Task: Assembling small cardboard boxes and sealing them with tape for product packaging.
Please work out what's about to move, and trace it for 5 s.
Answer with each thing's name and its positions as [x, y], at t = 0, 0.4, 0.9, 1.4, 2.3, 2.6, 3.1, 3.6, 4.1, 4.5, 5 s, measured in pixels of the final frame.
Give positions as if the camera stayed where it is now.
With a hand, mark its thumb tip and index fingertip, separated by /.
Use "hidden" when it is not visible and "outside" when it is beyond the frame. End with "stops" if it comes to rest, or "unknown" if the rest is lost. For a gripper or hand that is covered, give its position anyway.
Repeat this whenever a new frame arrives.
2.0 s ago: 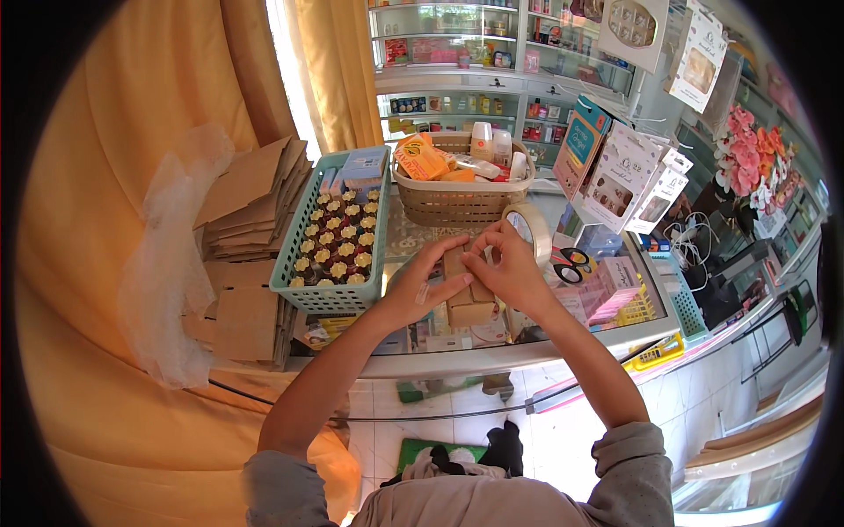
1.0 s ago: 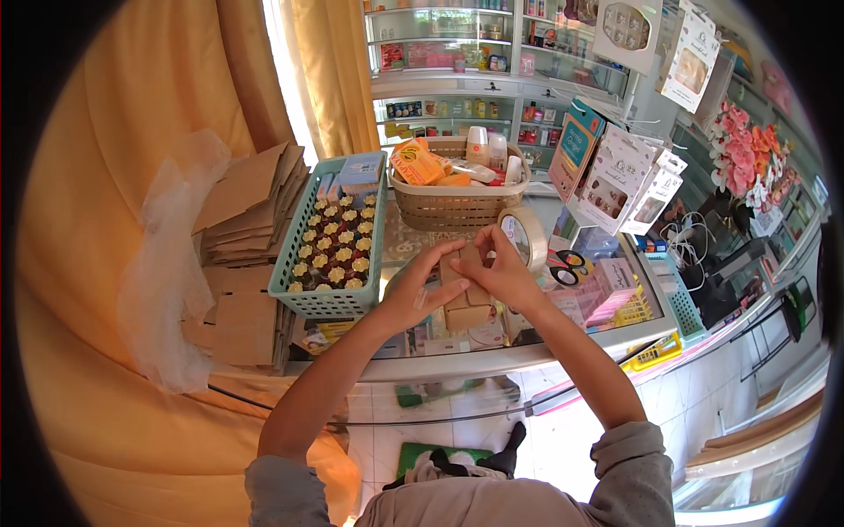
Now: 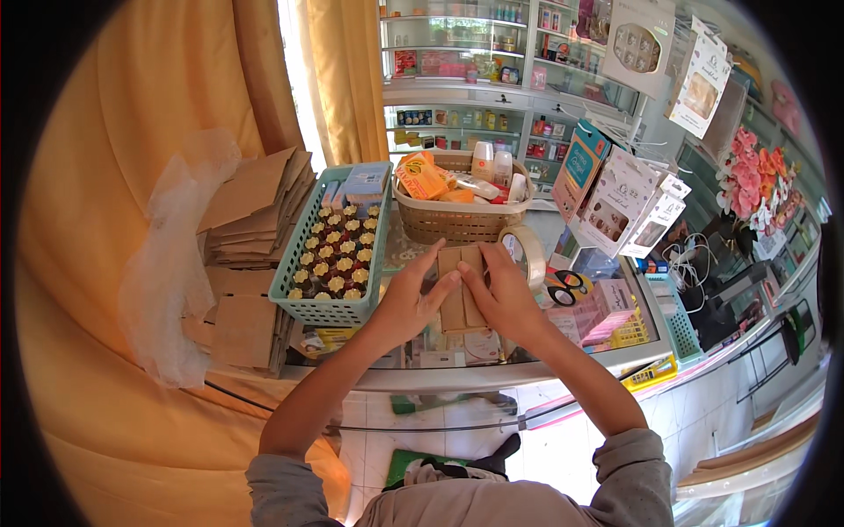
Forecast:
left hand: [456, 275]/[444, 239] [455, 266]/[441, 226] [455, 270]/[440, 227] [452, 313]/[448, 229] [470, 300]/[461, 255] [472, 302]/[458, 251] [455, 289]/[445, 253] [438, 276]/[453, 243] [476, 309]/[455, 237] [473, 317]/[454, 237] [473, 321]/[452, 230]
right hand: [464, 268]/[474, 248] [470, 270]/[473, 234] [466, 267]/[469, 228] [476, 309]/[477, 256] [465, 280]/[480, 269] [471, 280]/[482, 265] [487, 273]/[480, 252] [495, 275]/[483, 251] stops

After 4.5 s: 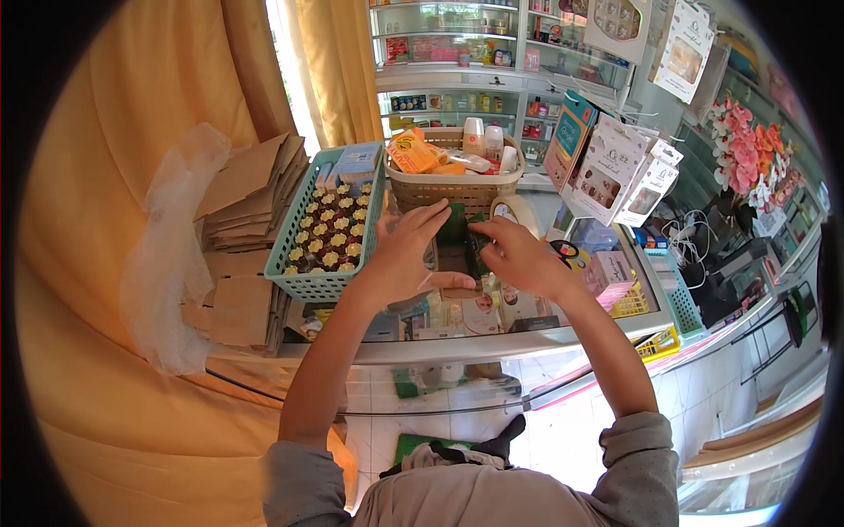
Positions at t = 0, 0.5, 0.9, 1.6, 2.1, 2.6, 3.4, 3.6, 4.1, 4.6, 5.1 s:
small brown cardboard box: [456, 249] [453, 252] [456, 251] [453, 252] [451, 256] [450, 254] [452, 258] [452, 259] [452, 252] [436, 261] [436, 261]
short strip of clear tape: hidden hidden [421, 284] [422, 294] [420, 291] [422, 294] [422, 292] [423, 292] [409, 290] [414, 247] hidden
left hand: [467, 289]/[445, 212] [467, 293]/[443, 205] [468, 289]/[436, 207] [468, 301]/[438, 214] [461, 301]/[438, 212] [461, 306]/[433, 218] [464, 306]/[443, 217] [464, 304]/[442, 218] [465, 278]/[442, 205] [452, 211]/[444, 160] [457, 162]/[456, 136]
right hand: [486, 248]/[472, 224] [484, 247]/[472, 217] [480, 247]/[461, 216] [468, 248]/[460, 213] [441, 244]/[439, 206] [444, 264]/[456, 207] [442, 270]/[450, 212] [443, 269]/[448, 214] [457, 248]/[454, 221] [473, 214]/[465, 200] [475, 170]/[471, 154]

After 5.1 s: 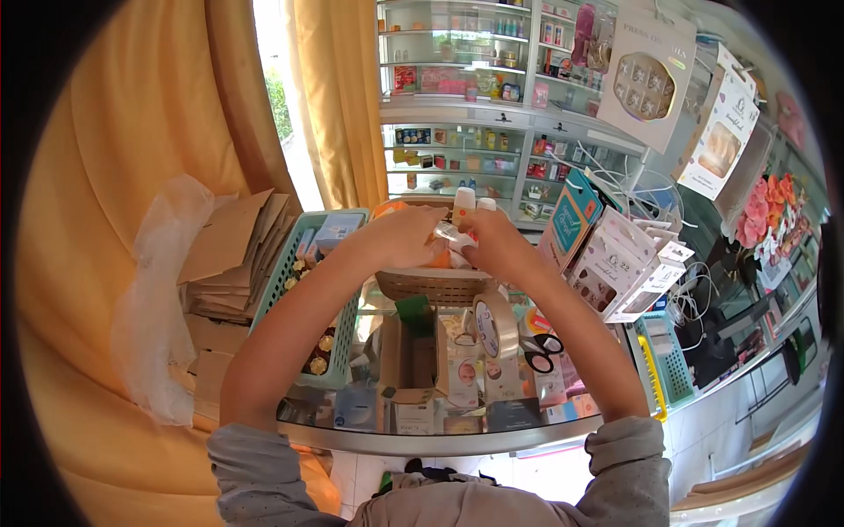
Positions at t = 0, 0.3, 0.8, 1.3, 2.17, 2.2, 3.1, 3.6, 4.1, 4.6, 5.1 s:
white lotion bottle with red logo: [456, 238] [451, 236] [452, 228] [470, 289] [447, 295] [447, 294] [447, 295] [445, 296] [452, 295] [456, 289] [448, 294]
short strip of clear tape: hidden hidden hidden [420, 306] hidden hidden [383, 322] [381, 324] [394, 331] [394, 333] hidden
left hand: [445, 240]/[448, 207] [442, 246]/[442, 225] [443, 237]/[443, 204] [469, 288]/[471, 260] [428, 289]/[437, 274] [427, 287]/[437, 273] [431, 289]/[441, 270] [431, 289]/[437, 271] [442, 294]/[438, 267] [440, 293]/[437, 263] [435, 288]/[434, 260]
right hand: [465, 246]/[462, 228] [463, 254]/[462, 236] [465, 223]/[465, 208] [485, 247]/[481, 237] [459, 308]/[460, 267] [459, 308]/[460, 265] [466, 305]/[466, 275] [465, 306]/[471, 294] [444, 333]/[463, 291] [470, 303]/[449, 273] [466, 306]/[442, 282]

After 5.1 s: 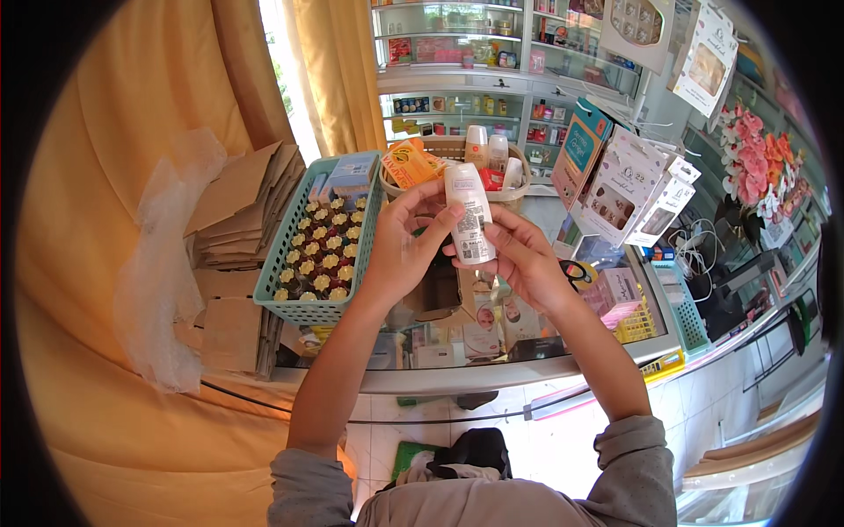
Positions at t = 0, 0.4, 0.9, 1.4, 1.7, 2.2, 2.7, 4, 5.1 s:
small brown cardboard box: [433, 285] [433, 285] [433, 285] [433, 285] [433, 285] [459, 265] [460, 270] stops
white lotion bottle with red logo: [470, 215] [478, 223] [471, 220] [469, 211] [436, 222] [458, 229] [452, 263] [453, 279] [456, 273]
short strip of clear tape: hidden hidden hidden hidden [385, 325] [421, 314] stops
right hand: [490, 223]/[462, 206] [497, 228]/[469, 209] [488, 225]/[477, 204] [483, 220]/[482, 186] [454, 230]/[462, 193] [473, 237]/[477, 203] [464, 262]/[468, 229] [473, 289]/[461, 272] [468, 290]/[447, 223]

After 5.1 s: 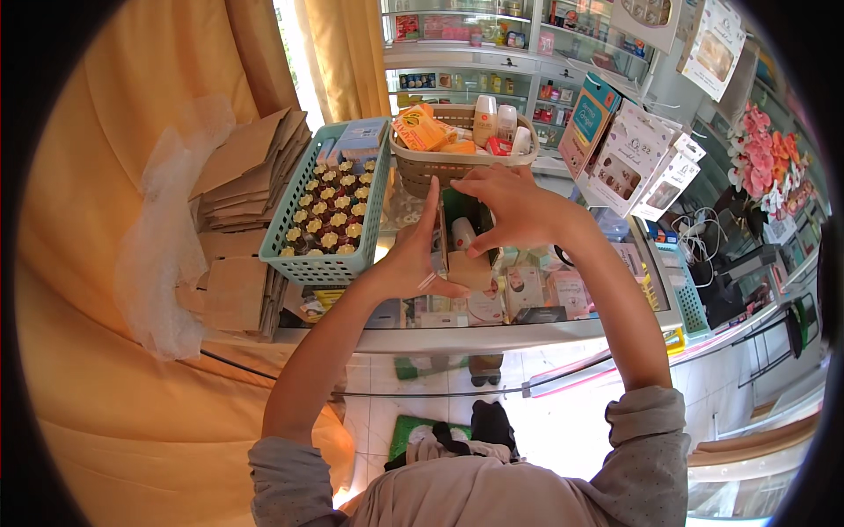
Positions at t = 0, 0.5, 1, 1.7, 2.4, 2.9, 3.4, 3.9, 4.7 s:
short strip of clear tape: [427, 281] [428, 282] [428, 284] [417, 266] [417, 264] [419, 265] [476, 209] [464, 230] [466, 237]
left hand: [468, 299]/[433, 176] [467, 298]/[447, 183] [468, 298]/[462, 196] [468, 258]/[465, 200] [470, 254]/[472, 209] [455, 267]/[465, 229] [470, 256]/[471, 217] stops
right hand: [475, 253]/[455, 187] [476, 247]/[464, 214] [482, 254]/[475, 230] [482, 261]/[480, 238] [485, 257]/[480, 232] [435, 262]/[420, 248] [476, 211]/[477, 203] [468, 226]/[476, 227] [467, 228]/[475, 222]

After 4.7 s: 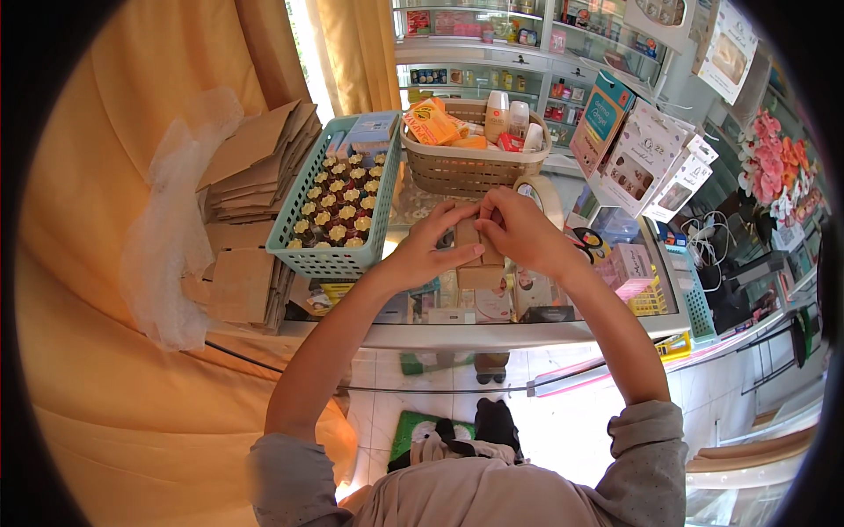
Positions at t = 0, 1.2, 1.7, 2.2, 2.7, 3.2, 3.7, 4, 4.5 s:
small brown cardboard box: [480, 248] [479, 244] [479, 241] [483, 248] [483, 245] [478, 247] [482, 252] [563, 274] [638, 262]
left hand: [481, 253]/[478, 208] [479, 253]/[484, 205] [474, 232]/[467, 209] [480, 246]/[468, 198] [479, 241]/[460, 198] [476, 246]/[461, 198] [482, 251]/[465, 194] [563, 271]/[540, 224] [654, 264]/[635, 231]
right hand: [478, 223]/[486, 218] [469, 269]/[486, 220] [468, 273]/[487, 222] [493, 242]/[505, 215] [490, 243]/[509, 203] [491, 248]/[503, 210] [496, 256]/[510, 211] [575, 271]/[587, 225] [646, 255]/[644, 235]

